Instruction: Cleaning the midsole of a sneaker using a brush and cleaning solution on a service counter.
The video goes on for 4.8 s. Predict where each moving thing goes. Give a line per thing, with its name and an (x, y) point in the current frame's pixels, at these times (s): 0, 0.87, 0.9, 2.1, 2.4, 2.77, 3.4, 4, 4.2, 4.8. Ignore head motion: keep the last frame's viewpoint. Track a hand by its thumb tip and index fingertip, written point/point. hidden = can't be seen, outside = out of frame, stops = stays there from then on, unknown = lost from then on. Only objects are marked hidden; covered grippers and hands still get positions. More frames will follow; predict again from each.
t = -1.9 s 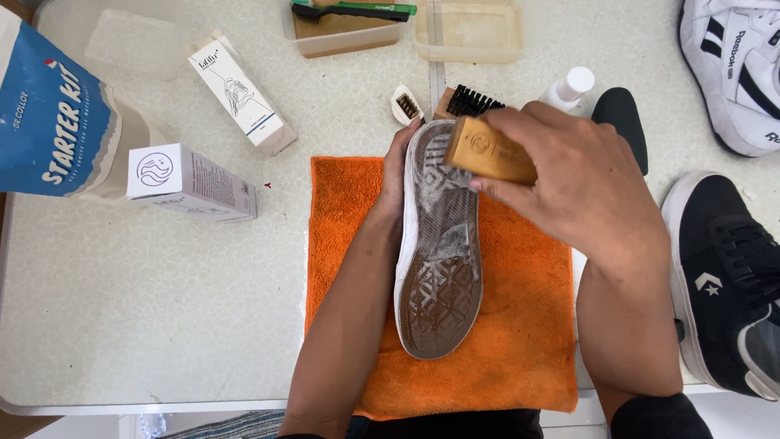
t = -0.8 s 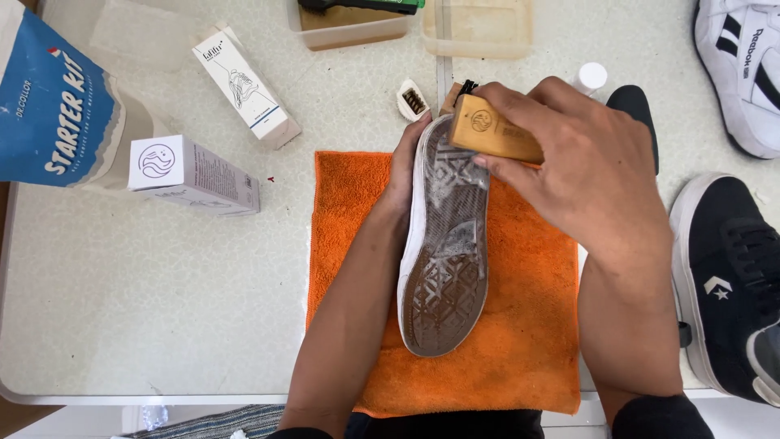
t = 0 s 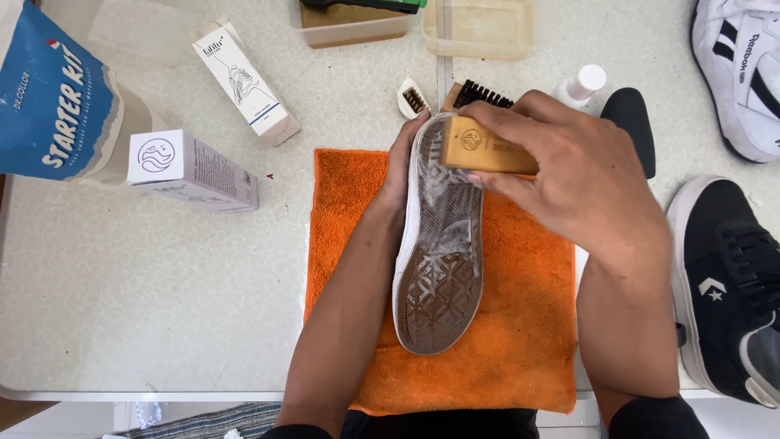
black sneaker with white midsole and brown sole: (440, 234) (443, 240) (443, 240) (445, 241) (448, 239) (447, 240) (443, 239) (441, 262) (441, 238) (439, 256)
wooden brush with blue bristles: (490, 146) (463, 146) (468, 146) (466, 137) (521, 103) (518, 110) (466, 123) (436, 185) (465, 124) (466, 198)
left hand: (426, 114)/(481, 129) (393, 154)/(433, 164) (391, 155)/(432, 165) (430, 114)/(486, 132) (435, 114)/(472, 111) (436, 114)/(466, 117) (429, 108)/(474, 111) (423, 111)/(469, 107) (428, 111)/(476, 105) (430, 115)/(472, 134)
right hand: (474, 178)/(470, 106) (455, 179)/(447, 112) (460, 179)/(454, 111) (464, 163)/(452, 99) (487, 138)/(497, 66) (491, 143)/(493, 71) (425, 152)/(444, 101) (415, 234)/(409, 166) (433, 179)/(427, 123) (441, 245)/(433, 184)

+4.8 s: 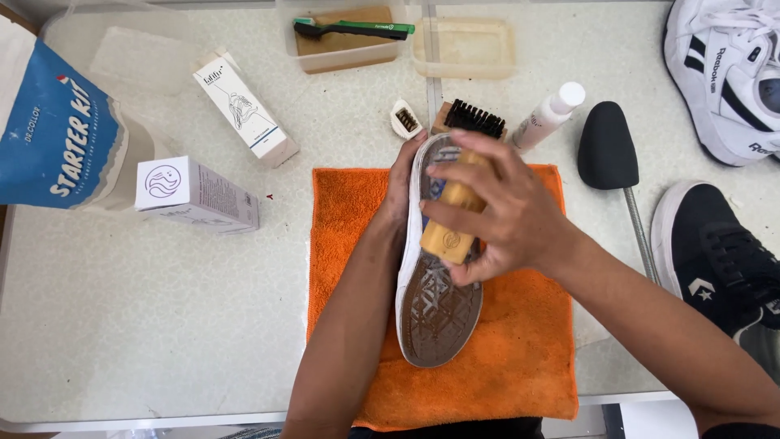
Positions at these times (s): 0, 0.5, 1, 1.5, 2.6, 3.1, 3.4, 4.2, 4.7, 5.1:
black sneaker with white midsole and brown sole: (436, 266) (439, 253) (438, 253) (432, 281) (438, 256) (433, 283) (433, 269) (437, 255) (435, 264) (440, 263)
wooden brush with blue bristles: (459, 207) (488, 183) (482, 193) (455, 230) (474, 195) (437, 221) (437, 195) (442, 158) (427, 185) (435, 187)
left hand: (422, 131)/(463, 148) (419, 136)/(456, 153) (419, 134)/(455, 147) (417, 134)/(458, 153) (417, 136)/(458, 151) (416, 133)/(452, 155) (416, 134)/(457, 125) (411, 141)/(441, 149) (411, 140)/(450, 143) (402, 201)/(417, 141)
right hand: (439, 254)/(427, 195) (456, 238)/(461, 173) (447, 254)/(448, 189) (435, 283)/(429, 221) (444, 243)/(445, 187) (422, 269)/(409, 215) (421, 243)/(415, 185) (409, 216)/(420, 146) (412, 232)/(405, 166) (410, 227)/(426, 146)

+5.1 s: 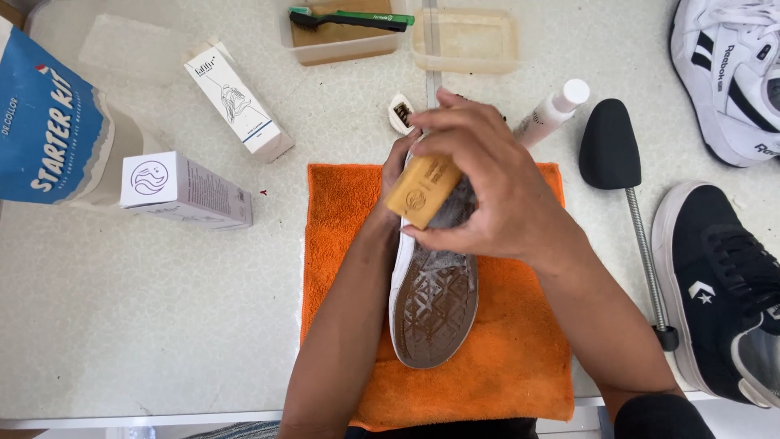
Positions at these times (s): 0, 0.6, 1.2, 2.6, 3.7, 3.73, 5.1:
black sneaker with white midsole and brown sole: (435, 259) (438, 247) (436, 259) (434, 245) (436, 242) (436, 241) (396, 225)
wooden brush with blue bristles: (430, 180) (470, 115) (428, 164) (445, 142) (421, 150) (422, 150) (457, 141)
left hand: (398, 195)/(414, 133) (413, 127)/(450, 114) (413, 129)/(456, 123) (415, 135)/(455, 136) (405, 115)/(456, 108) (404, 112)/(455, 107) (361, 119)/(378, 128)
right hand: (404, 222)/(422, 138) (425, 157)/(477, 76) (397, 214)/(414, 123) (402, 194)/(425, 127) (396, 205)/(390, 147) (397, 205)/(390, 148) (448, 170)/(462, 118)

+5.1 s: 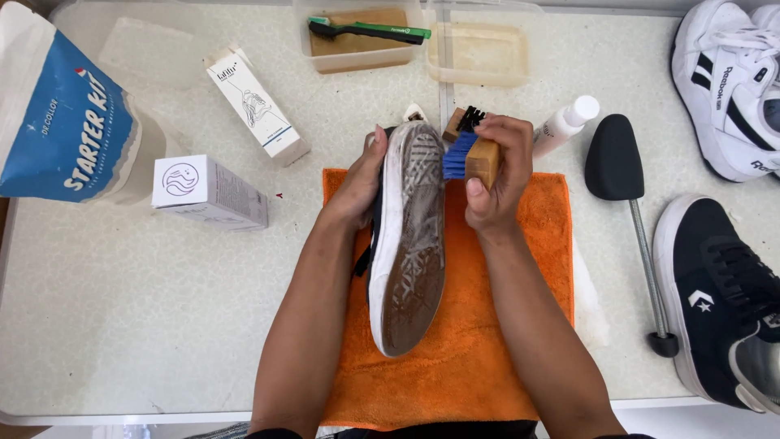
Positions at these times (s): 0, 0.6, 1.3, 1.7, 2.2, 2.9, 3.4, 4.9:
black sneaker with white midsole and brown sole: (407, 237) (403, 248) (339, 227) (351, 220) (377, 244) (390, 244) (400, 247) (384, 242)
left hand: (378, 133)/(391, 142) (400, 139)/(404, 148) (357, 144)/(402, 139) (377, 142)/(417, 129) (391, 133)/(417, 146) (390, 155)/(401, 143) (386, 157)/(416, 146) (380, 137)/(401, 142)
right hand: (466, 187)/(479, 137) (460, 184)/(475, 137) (481, 181)/(478, 139) (488, 176)/(478, 138) (499, 181)/(485, 140) (483, 191)/(482, 142) (502, 186)/(491, 140) (461, 197)/(479, 146)

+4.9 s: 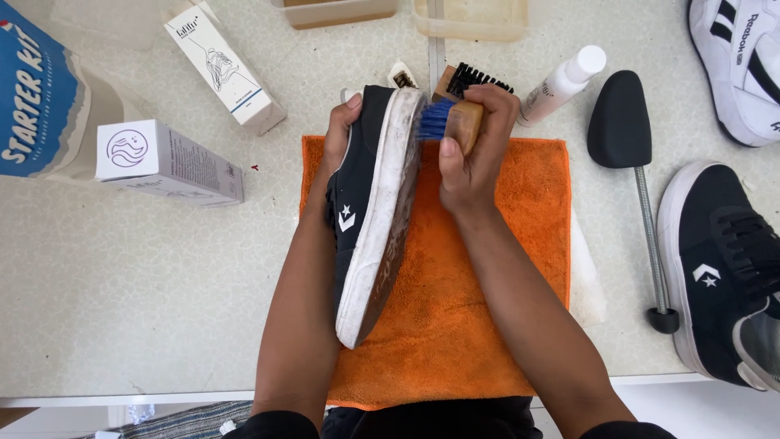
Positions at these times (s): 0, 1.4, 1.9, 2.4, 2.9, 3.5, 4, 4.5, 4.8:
wooden brush with blue bristles: (455, 124) (464, 110) (450, 132) (452, 131) (467, 108) (470, 104) (458, 116) (454, 126) (461, 120)
right hand: (445, 160)/(467, 102) (462, 138)/(490, 73) (448, 158)/(469, 100) (447, 160)/(470, 100) (460, 133)/(490, 84) (459, 131)/(492, 82) (454, 144)/(481, 89) (451, 151)/(477, 93) (453, 142)/(487, 90)

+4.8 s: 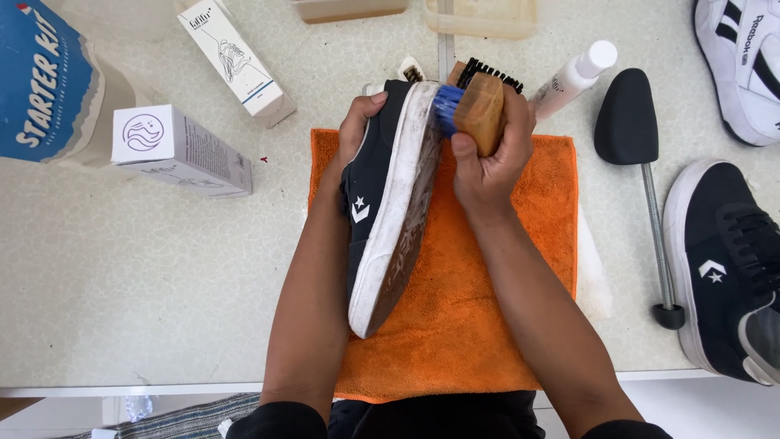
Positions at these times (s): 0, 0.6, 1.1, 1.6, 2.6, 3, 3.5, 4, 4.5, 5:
wooden brush with blue bristles: (472, 112) (453, 139) (456, 124) (457, 122) (476, 128) (462, 123) (464, 115) (490, 114) (470, 117) (470, 110)
left hand: (381, 101)/(390, 99) (380, 101)/(394, 102) (369, 94)/(374, 101) (371, 91)/(378, 91) (377, 92)/(382, 97) (375, 96)/(383, 100) (372, 93)/(372, 99) (382, 96)/(380, 103) stops
right hand: (464, 133)/(497, 83) (451, 167)/(475, 101) (449, 152)/(472, 101) (447, 146)/(477, 95) (456, 158)/(490, 100) (450, 151)/(481, 90) (453, 142)/(480, 87) (477, 143)/(498, 92) (466, 144)/(481, 91) (466, 131)/(483, 85)

